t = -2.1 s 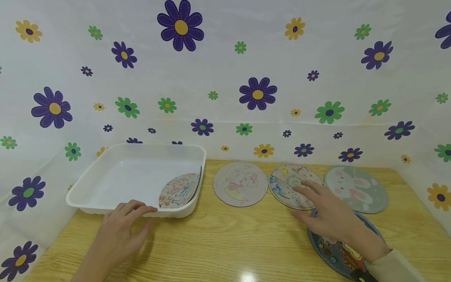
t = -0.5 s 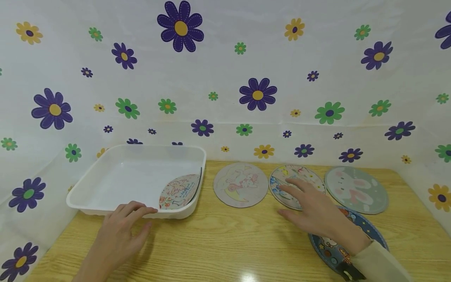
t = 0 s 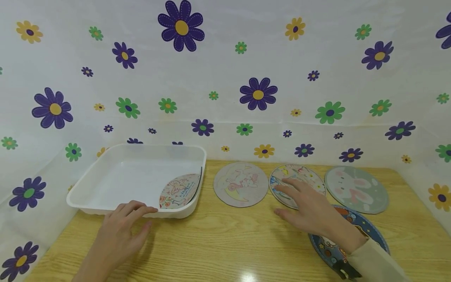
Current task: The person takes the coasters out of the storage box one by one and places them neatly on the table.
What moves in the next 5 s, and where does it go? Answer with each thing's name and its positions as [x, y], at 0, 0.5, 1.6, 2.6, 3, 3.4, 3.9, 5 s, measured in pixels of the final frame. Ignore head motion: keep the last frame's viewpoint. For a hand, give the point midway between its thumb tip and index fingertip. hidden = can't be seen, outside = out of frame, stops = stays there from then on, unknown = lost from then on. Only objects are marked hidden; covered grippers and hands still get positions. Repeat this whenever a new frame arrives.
right hand: [266, 195] [263, 195] [251, 193] [237, 191] [227, 191] [218, 192] [205, 189] [190, 179]

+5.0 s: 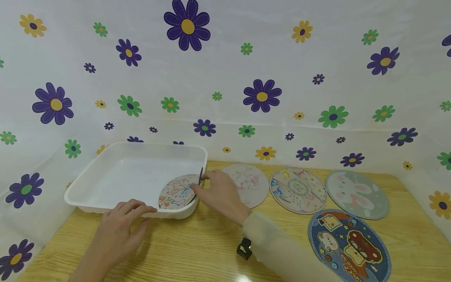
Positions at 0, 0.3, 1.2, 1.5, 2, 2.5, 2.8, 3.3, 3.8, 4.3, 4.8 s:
white floral doodle coaster: [179, 193] [179, 193] [191, 186] [190, 181] [192, 179] [194, 177] [196, 176] [199, 179] [204, 181] [212, 184] [220, 189]
right hand: [191, 179] [192, 180] [201, 169] [199, 169] [202, 169] [209, 170] [213, 170] [218, 172] [224, 172] [232, 174] [240, 177]

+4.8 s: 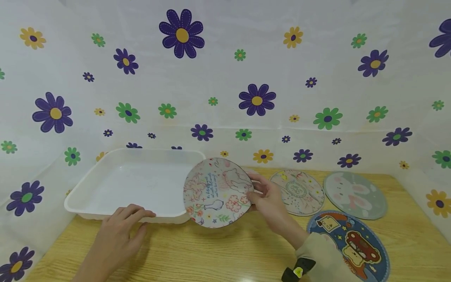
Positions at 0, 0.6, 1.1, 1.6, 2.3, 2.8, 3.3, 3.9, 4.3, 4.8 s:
white floral doodle coaster: [218, 193] [228, 202] [238, 212] [250, 223] [263, 232] [270, 238] [272, 242] stops
right hand: [238, 181] [248, 186] [256, 193] [267, 198] [277, 207] [282, 216] [286, 220] [287, 218] [286, 219] [285, 221]

